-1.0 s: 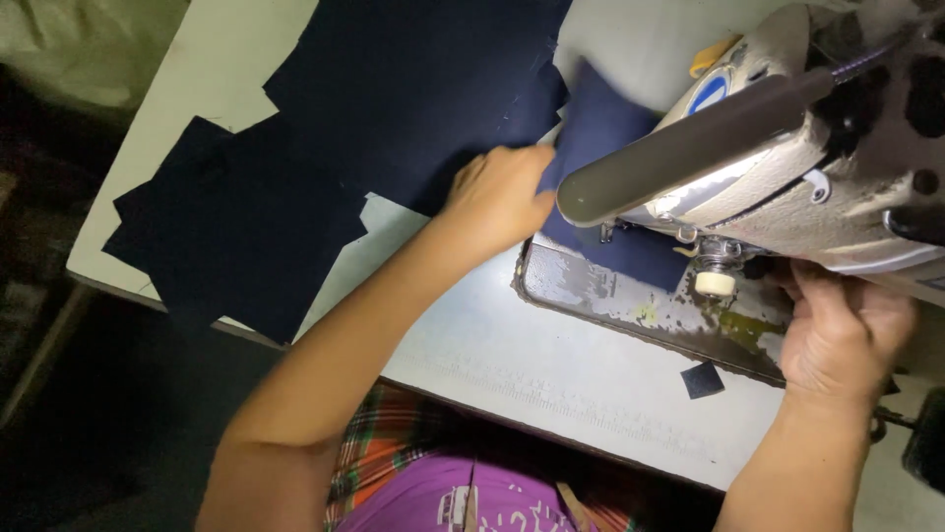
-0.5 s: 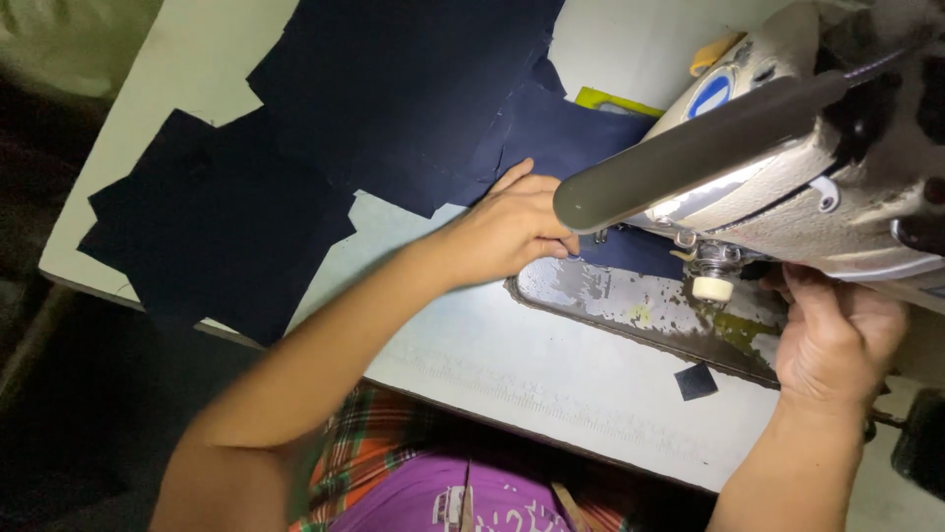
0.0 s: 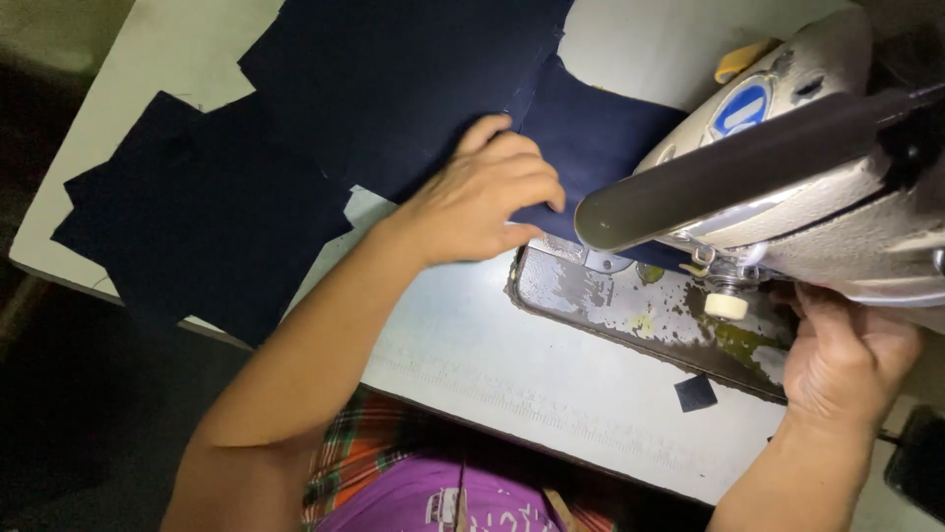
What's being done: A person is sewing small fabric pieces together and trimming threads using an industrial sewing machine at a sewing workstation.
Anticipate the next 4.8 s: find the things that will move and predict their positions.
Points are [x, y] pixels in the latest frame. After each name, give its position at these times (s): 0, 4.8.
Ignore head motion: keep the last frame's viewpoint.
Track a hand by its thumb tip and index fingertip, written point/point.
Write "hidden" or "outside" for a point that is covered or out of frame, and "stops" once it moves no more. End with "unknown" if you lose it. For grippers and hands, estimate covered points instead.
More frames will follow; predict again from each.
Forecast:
navy fabric panel: [591, 160] [592, 299]
left hand: [542, 241]/[556, 210] [608, 373]/[616, 329]

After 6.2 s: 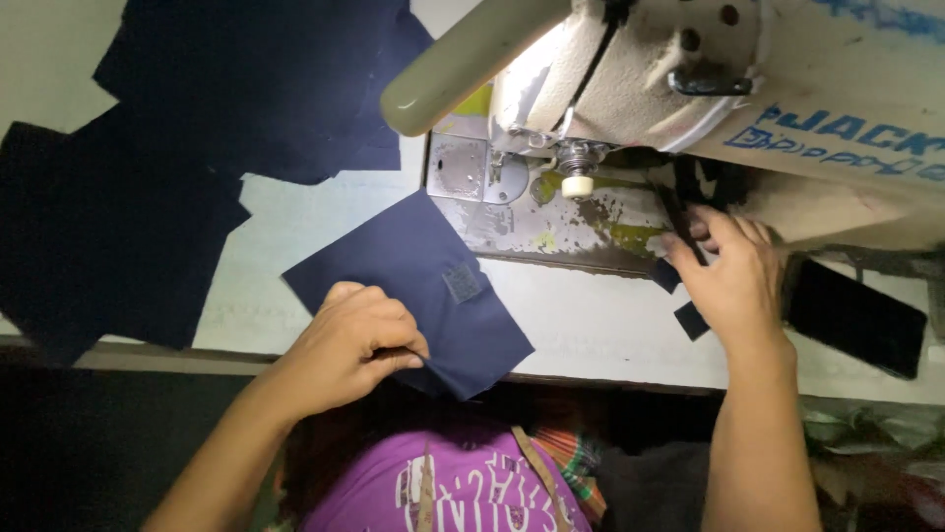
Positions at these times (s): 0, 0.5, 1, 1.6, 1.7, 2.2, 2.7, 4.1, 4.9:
navy fabric panel: [411, 296] [364, 318] [376, 311] [363, 299] [365, 293] [424, 273] [475, 291] [415, 297] [395, 367]
metal scissors: [688, 229] [597, 265] [509, 268] [554, 219] [583, 220] [707, 227] [721, 289] stops
small black velcro square: [664, 275] [664, 275] [664, 275] [664, 275] [664, 275] [664, 275] [665, 270] [455, 251] [452, 277]
left hand: [422, 364]/[422, 366] [401, 241]/[410, 226] [408, 239]/[399, 197] [368, 246]/[394, 242] [367, 234]/[388, 226] [409, 282]/[454, 257] [460, 300]/[469, 266] [408, 280]/[416, 268] [245, 251]/[220, 225]
right hand: [667, 242]/[686, 216] [577, 270]/[568, 258] [458, 273]/[461, 260] [523, 211]/[536, 227] [599, 210]/[615, 228] [712, 224]/[718, 216] [670, 285]/[676, 263] [451, 244]/[457, 234] [462, 284]/[451, 268]

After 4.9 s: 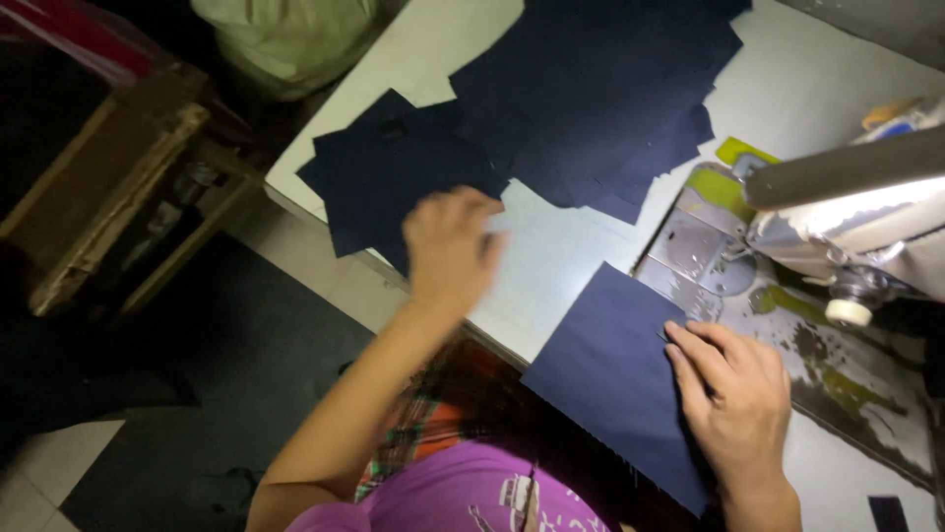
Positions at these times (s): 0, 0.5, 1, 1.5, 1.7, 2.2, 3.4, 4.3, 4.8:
navy fabric panel: [628, 384] [615, 366] [644, 413] [644, 413] [644, 413] [648, 374] hidden hidden hidden
navy fabric panel: [399, 174] [395, 172] [684, 324] [658, 383] [627, 435] [632, 367] [586, 100] stops
navy fabric panel: hidden hidden [411, 183] [411, 183] [411, 183] [411, 183] [399, 191] [359, 172] [637, 320]
small black velcro square: [672, 337] [664, 330] [671, 322] [680, 313] [680, 313] hidden hidden hidden hidden
left hand: [505, 237]/[500, 211] [406, 176]/[417, 177] [545, 276]/[551, 296] [570, 378]/[579, 319] [551, 385]/[575, 406] [607, 326]/[592, 282] [368, 129]/[356, 126] [311, 126]/[310, 133] [704, 339]/[711, 331]
right hand: [671, 347]/[672, 329] [669, 341]/[668, 323] [800, 404]/[716, 361] [734, 389]/[738, 371] [751, 446]/[755, 442] [716, 341]/[726, 332] [729, 344]/[729, 332] [739, 351]/[734, 339] [861, 448]/[851, 425]

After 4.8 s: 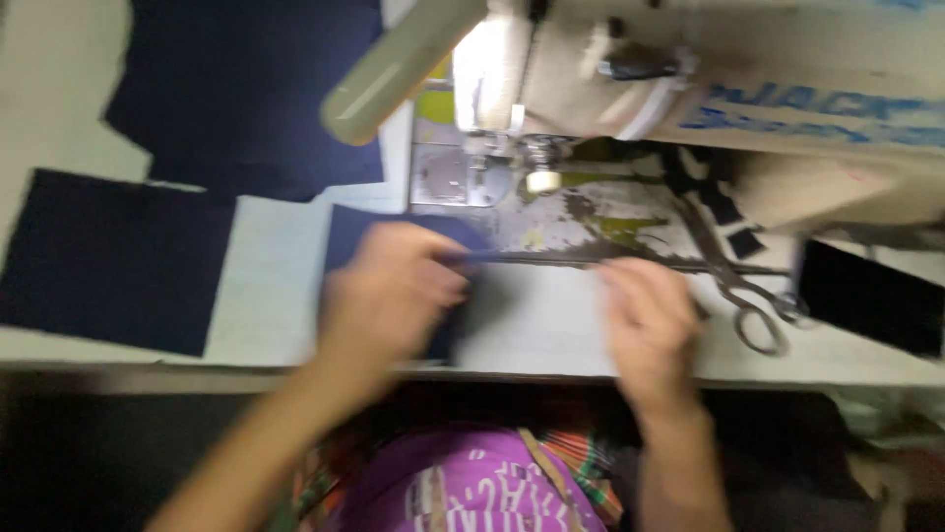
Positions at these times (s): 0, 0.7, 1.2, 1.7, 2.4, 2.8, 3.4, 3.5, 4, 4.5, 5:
navy fabric panel: [399, 281] [466, 282] stops
small black velcro square: [660, 322] [647, 326] [653, 318] [674, 316] [651, 285] [650, 277] [662, 271] stops
left hand: [437, 276]/[452, 259] [487, 350]/[506, 315] [620, 323]/[628, 320] [636, 322]/[651, 309] [640, 280]/[651, 285] [628, 288]/[648, 273] [651, 276]/[649, 262] [646, 273]/[649, 261] [652, 272]/[652, 245] [642, 273]/[644, 247] [660, 268]/[652, 285]
right hand: [620, 286]/[602, 273] [659, 340]/[655, 308] [664, 340]/[662, 316] [668, 341]/[674, 291] [660, 289]/[661, 283] [658, 275]/[660, 262] [669, 274]/[676, 256] [665, 277]/[673, 258] [653, 280]/[668, 265] [658, 276]/[656, 278] [662, 273]/[671, 271]

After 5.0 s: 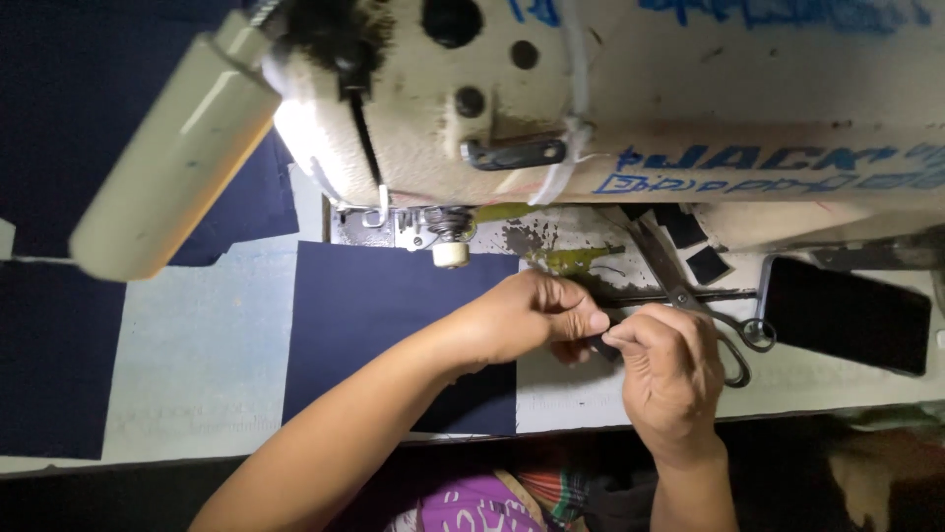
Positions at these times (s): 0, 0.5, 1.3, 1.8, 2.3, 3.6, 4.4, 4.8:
small black velcro square: [607, 334] [580, 336] [598, 312] [411, 320] [368, 280] [399, 290] [345, 291] [364, 292]
left hand: [608, 326]/[602, 341] [581, 324]/[570, 333] [579, 296]/[593, 296] [359, 388]/[377, 363] [347, 374]/[365, 354] [354, 372]/[364, 352] [355, 377]/[365, 357] [354, 340]/[366, 303]
right hand: [612, 328]/[621, 327] [590, 353]/[584, 356] [625, 325]/[621, 294] [431, 320]/[434, 301] [383, 280]/[384, 270] [422, 294]/[415, 274] [370, 305]/[354, 301] [407, 317]/[379, 309]

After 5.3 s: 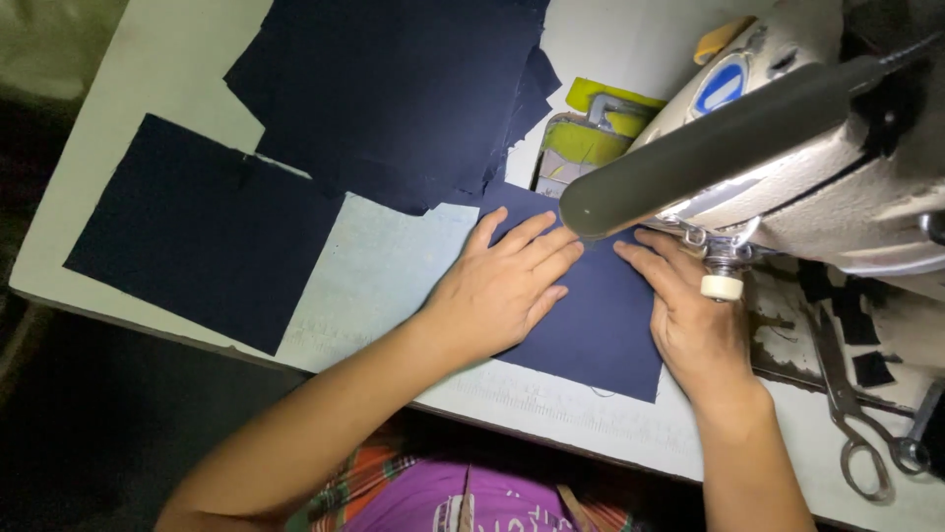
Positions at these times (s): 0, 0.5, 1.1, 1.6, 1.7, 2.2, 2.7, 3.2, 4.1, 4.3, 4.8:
navy fabric panel: [576, 296] [578, 297] [576, 314] [568, 306] [568, 306] [568, 306] [562, 289] [558, 300] [574, 273] [574, 271] [630, 277]
small black velcro square: [588, 266] [584, 239] [593, 262] [591, 256] [591, 255] stops
small black velcro square: [731, 300] [731, 300] [731, 300] [731, 300] [731, 300] [731, 300] [731, 300] [731, 300] [731, 304] [772, 321] hidden
left hand: [565, 290]/[582, 247] [564, 289]/[569, 253] [560, 302]/[583, 282] [674, 328]/[699, 273] [661, 319]/[703, 297] [554, 219]/[556, 213] [580, 237]/[588, 224] [577, 242]/[576, 232] [568, 213]/[576, 208] [567, 212]/[577, 204] [544, 200]/[549, 202]
right hand: [665, 262]/[614, 246] [604, 213]/[625, 230] [642, 254]/[613, 246] [679, 278]/[668, 283] [677, 274]/[675, 280] [635, 306]/[618, 300] [584, 316]/[583, 299] [582, 322]/[585, 307] [730, 340]/[715, 318] [787, 351]/[757, 341] [734, 314]/[766, 311]

